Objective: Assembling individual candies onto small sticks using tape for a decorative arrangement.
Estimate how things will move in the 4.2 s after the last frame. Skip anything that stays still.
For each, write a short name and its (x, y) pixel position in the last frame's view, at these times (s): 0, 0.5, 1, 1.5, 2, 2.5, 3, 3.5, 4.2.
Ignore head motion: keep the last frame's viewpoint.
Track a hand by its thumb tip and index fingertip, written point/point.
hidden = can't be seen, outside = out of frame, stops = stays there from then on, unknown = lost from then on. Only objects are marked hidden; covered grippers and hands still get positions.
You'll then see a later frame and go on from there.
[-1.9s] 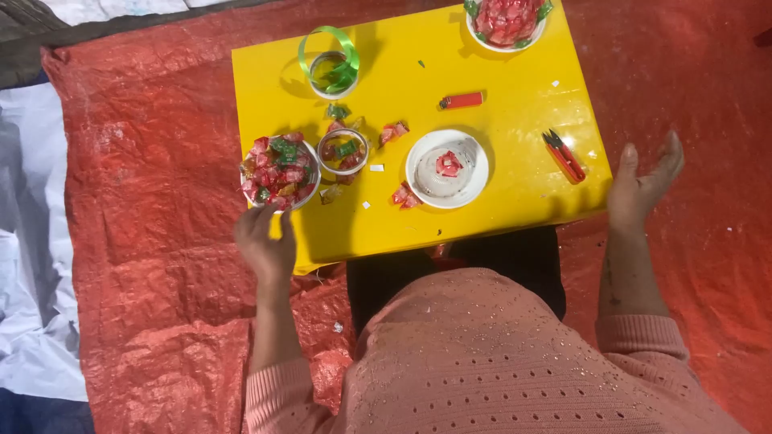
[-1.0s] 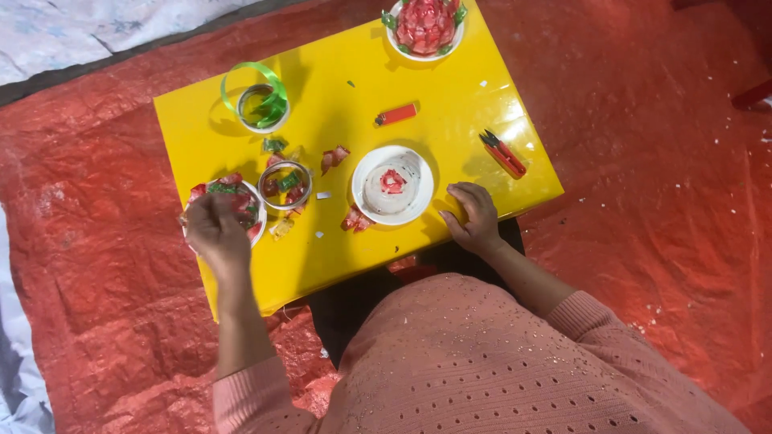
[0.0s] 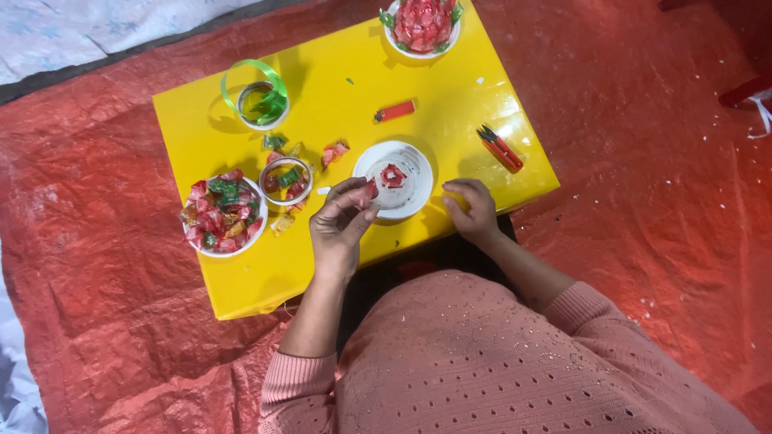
red wrapped candy: (367, 194) (394, 207) (405, 217) (409, 217) (417, 209) stops
left hand: (376, 207)/(366, 190) (399, 216)/(388, 198) (413, 226)/(404, 211) (410, 223)/(407, 217) (418, 220)/(411, 205) (418, 219)/(409, 205) (403, 213)/(402, 196) (416, 213)/(412, 213) (412, 214)/(413, 220)
right hand: (447, 197)/(446, 186) (414, 205)/(404, 203) (419, 211)/(411, 214) (418, 212)/(410, 214) (428, 193)/(413, 204) (419, 196)/(413, 205) (422, 189)/(415, 196) (424, 191)/(420, 197) (421, 197)/(416, 198)

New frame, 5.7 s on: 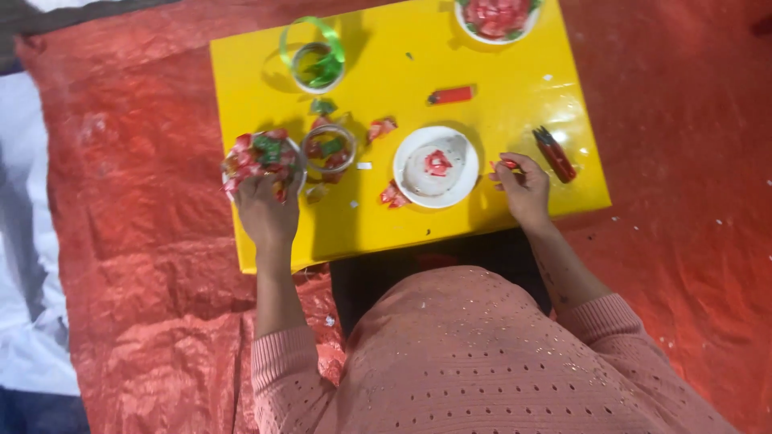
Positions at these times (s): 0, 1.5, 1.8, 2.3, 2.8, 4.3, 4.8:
red wrapped candy: (507, 166) (496, 173) (499, 173) (492, 189) (453, 217) (414, 221) (404, 213)
red thread snips: (555, 154) (555, 154) (555, 154) (555, 154) (555, 154) (537, 157) (542, 159)
left hand: (291, 182)/(278, 178) (390, 177)/(388, 170) (420, 208)/(419, 210) (446, 221)/(444, 218) (453, 217)/(453, 209) (407, 207)/(409, 204) (340, 160)/(335, 160)
right hand: (499, 167)/(501, 156) (489, 176)/(494, 163) (490, 175)/(497, 165) (481, 194)/(487, 180) (460, 225)/(456, 207) (520, 160)/(531, 143) (532, 158)/(539, 141)

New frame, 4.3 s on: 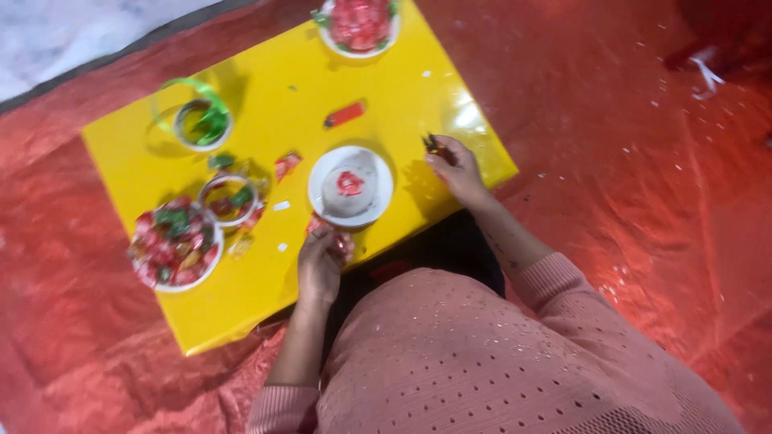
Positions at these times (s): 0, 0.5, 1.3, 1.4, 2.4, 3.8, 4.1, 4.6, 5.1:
red wrapped candy: (344, 246) (328, 243) (295, 237) (314, 238) (344, 219) (357, 219) (349, 214) (354, 218) (352, 205)
white tape roll: (228, 200) (228, 193) (322, 197) (347, 204) (398, 192) (379, 204) (378, 206) (393, 222) (390, 215)
red thread snips: (439, 151) (440, 153) (424, 157) (425, 167) hidden (408, 192) stops
left hand: (333, 234)/(334, 232) (253, 209)/(249, 210) (324, 225)/(324, 220) (348, 236)/(347, 228) (337, 228)/(343, 188) (363, 221)/(357, 207) (368, 220)/(355, 203) (376, 220)/(364, 206) (359, 223)/(347, 190)
right hand: (426, 158)/(430, 139) (433, 154)/(434, 137) (421, 163)/(419, 143) (409, 167)/(411, 141) (412, 186)/(400, 163) (388, 230)/(375, 201) (388, 232)/(373, 207) (385, 220)/(379, 209) (391, 202)/(388, 196)

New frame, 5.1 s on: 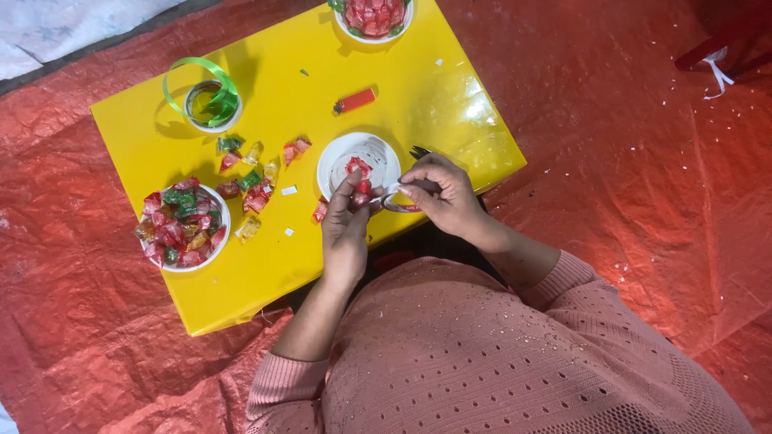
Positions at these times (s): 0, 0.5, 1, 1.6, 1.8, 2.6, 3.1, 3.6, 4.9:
red wrapped candy: (363, 189) (372, 194) (367, 188) (379, 194) (382, 196) (383, 196) (381, 194) (381, 192) (385, 186)
left hand: (370, 208)/(359, 174) (373, 201)/(372, 190) (371, 201)/(361, 201) (382, 206)/(373, 186) (382, 208)/(377, 189) (385, 209)/(380, 191) (384, 203)/(379, 189) (382, 201)/(378, 191) (389, 187)/(388, 186)
right hand: (404, 186)/(401, 180) (396, 199)/(394, 194) (399, 196)/(397, 192) (398, 197)/(395, 191) (398, 197)/(394, 191) (397, 196)/(394, 189) (397, 200)/(391, 191) (395, 200)/(392, 189) (402, 198)/(396, 181)

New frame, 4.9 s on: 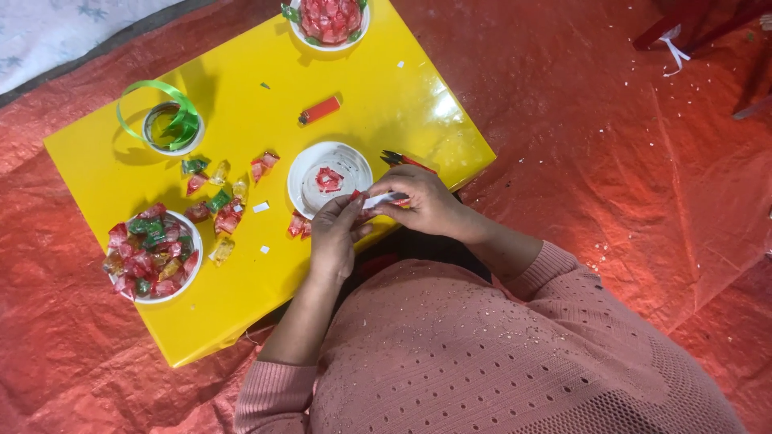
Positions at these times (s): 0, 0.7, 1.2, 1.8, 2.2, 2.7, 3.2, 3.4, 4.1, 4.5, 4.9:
red wrapped candy: (357, 197) (341, 189) (343, 181) (345, 192) (348, 194) (350, 193) (353, 193) (354, 193) (353, 193) (356, 190) (349, 197)
white tape roll: (387, 200) (378, 174) (373, 171) (381, 177) (386, 175) (387, 175) (391, 177) (392, 177) (390, 190) (393, 193) (419, 118)
red thread snips: (408, 162) (417, 166) (431, 183) (387, 219) (386, 215) (387, 216) (387, 214) (386, 214) (421, 138) (420, 158) (420, 158)
left hand: (361, 197)/(361, 196) (342, 193)/(341, 193) (337, 190)/(339, 191) (341, 193)/(344, 196) (345, 194)/(352, 196) (346, 193)/(353, 195) (353, 194)/(357, 197) (353, 194)/(357, 197) (350, 194)/(352, 199) (353, 192)/(354, 198) (339, 194)/(339, 195)
right hand: (375, 207)/(366, 192) (408, 171)/(409, 153) (433, 160)/(419, 154) (377, 211)/(377, 211) (377, 211)/(377, 209) (375, 212)/(374, 208) (376, 210)/(376, 207) (377, 209)/(375, 206) (410, 146)/(421, 123) (399, 190)/(389, 180) (412, 140)/(411, 127)

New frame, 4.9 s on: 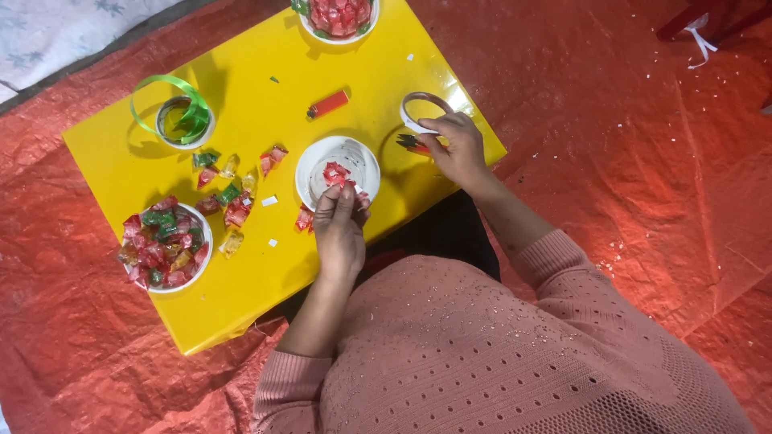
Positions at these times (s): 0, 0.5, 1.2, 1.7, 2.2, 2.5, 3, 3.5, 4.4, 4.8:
red wrapped candy: (355, 192) (364, 189) (374, 195) (372, 193) (368, 193) (372, 196) (376, 204) (380, 210) stops
left hand: (345, 189)/(345, 190) (360, 197)/(362, 187) (374, 209)/(373, 192) (374, 209)/(375, 190) (376, 209)/(371, 194) (369, 208)/(369, 196) (377, 211)/(374, 206) (379, 218)/(383, 202) (373, 209)/(374, 203) (374, 208)/(374, 204)
right hand: (419, 135)/(419, 122) (392, 195)/(381, 179) (386, 206)/(377, 189) (383, 212)/(372, 200) (386, 222)/(368, 200) (385, 211)/(372, 195) (384, 222)/(382, 207) (386, 227)/(380, 224) (387, 215)/(377, 206) (387, 213)/(377, 208)

